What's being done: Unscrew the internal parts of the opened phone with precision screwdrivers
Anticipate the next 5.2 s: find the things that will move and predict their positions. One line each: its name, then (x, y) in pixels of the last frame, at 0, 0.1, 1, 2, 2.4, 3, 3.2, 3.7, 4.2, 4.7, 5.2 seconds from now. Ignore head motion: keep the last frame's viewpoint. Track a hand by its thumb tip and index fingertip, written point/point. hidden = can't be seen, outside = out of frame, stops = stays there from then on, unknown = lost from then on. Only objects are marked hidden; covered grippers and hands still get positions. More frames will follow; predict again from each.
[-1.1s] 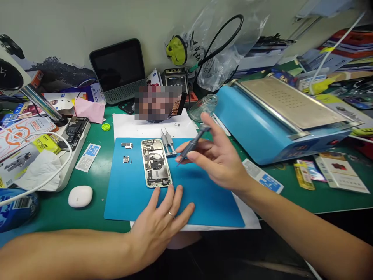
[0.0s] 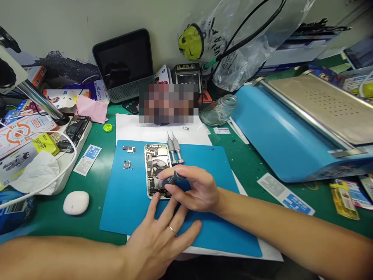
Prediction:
grey precision screwdriver: (173, 181) (170, 182) (167, 182) (166, 182) (163, 186) (163, 185) (164, 185) stops
left hand: (176, 244)/(201, 223) (175, 246)/(200, 222) (179, 241)/(201, 222) stops
right hand: (168, 186)/(178, 169) (167, 187)/(176, 172) (167, 187)/(171, 174) (166, 188)/(171, 173) (168, 190)/(171, 178) (166, 188)/(169, 179) (167, 189)/(170, 179) (165, 192)/(164, 187) stops

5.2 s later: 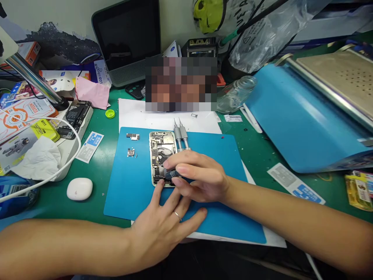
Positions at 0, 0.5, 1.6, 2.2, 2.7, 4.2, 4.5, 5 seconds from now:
grey precision screwdriver: (170, 174) (171, 174) (172, 172) (170, 169) (172, 166) (172, 158) stops
right hand: (175, 178)/(175, 172) (172, 180)/(174, 174) (175, 177)/(182, 165) (170, 175)/(178, 160) (172, 172)/(180, 152) (169, 168)/(173, 146) stops

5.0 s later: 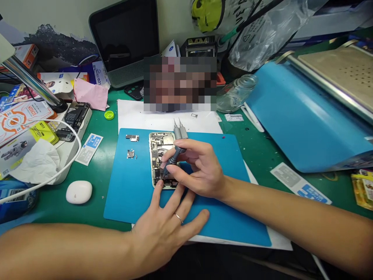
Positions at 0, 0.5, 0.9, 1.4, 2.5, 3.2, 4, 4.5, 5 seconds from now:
right hand: (170, 168)/(173, 146) (171, 166)/(177, 143) (170, 166)/(176, 143) (172, 165)/(181, 143) stops

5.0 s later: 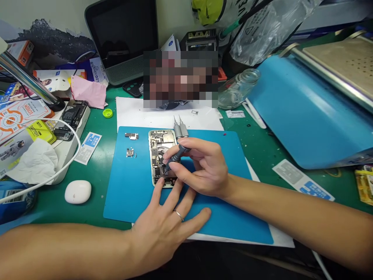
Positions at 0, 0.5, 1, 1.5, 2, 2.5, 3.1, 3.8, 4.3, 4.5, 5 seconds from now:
grey precision screwdriver: (175, 158) (180, 160) (171, 168) (165, 167) (161, 168) (158, 173) (158, 172) (157, 173) (157, 174) (156, 174) (159, 170)
right hand: (172, 165)/(181, 142) (175, 165)/(193, 145) (169, 175)/(185, 155) (163, 175)/(168, 155) (160, 175)/(159, 159) (157, 181)/(159, 169) (158, 176)/(159, 168) (159, 176)/(156, 170) (156, 179)/(155, 172) (159, 179)/(155, 171) (157, 177)/(157, 166)

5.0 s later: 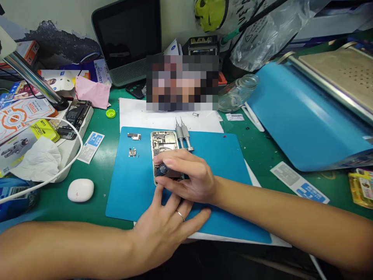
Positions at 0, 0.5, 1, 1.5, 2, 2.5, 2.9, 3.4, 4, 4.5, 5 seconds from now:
grey precision screwdriver: (163, 169) (162, 168) (163, 168) (164, 171) (164, 171) (164, 170) (164, 171) (169, 168) (169, 162) (168, 157) (169, 154)
right hand: (161, 176)/(163, 164) (161, 175)/(163, 164) (164, 174)/(164, 162) (164, 177)/(164, 165) (160, 178)/(164, 166) (165, 173)/(167, 167) (162, 175)/(169, 165) (165, 171)/(173, 154) (164, 169)/(169, 149) (163, 165)/(167, 145) (164, 163)/(167, 142)

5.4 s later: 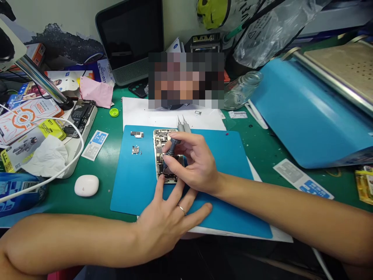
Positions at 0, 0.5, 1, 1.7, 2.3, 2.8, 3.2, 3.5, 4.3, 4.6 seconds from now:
grey precision screwdriver: (171, 151) (171, 150) (170, 150) (172, 149) (175, 151) (180, 152) (210, 130) (198, 127) (195, 130) (195, 130)
right hand: (166, 158)/(168, 138) (166, 158)/(170, 136) (165, 158)/(167, 137) (167, 156)/(171, 135) (169, 158)/(175, 138) (175, 161)/(192, 138) (214, 129)/(198, 129) (205, 130)/(192, 135) (206, 130)/(198, 140) (207, 128)/(198, 138)

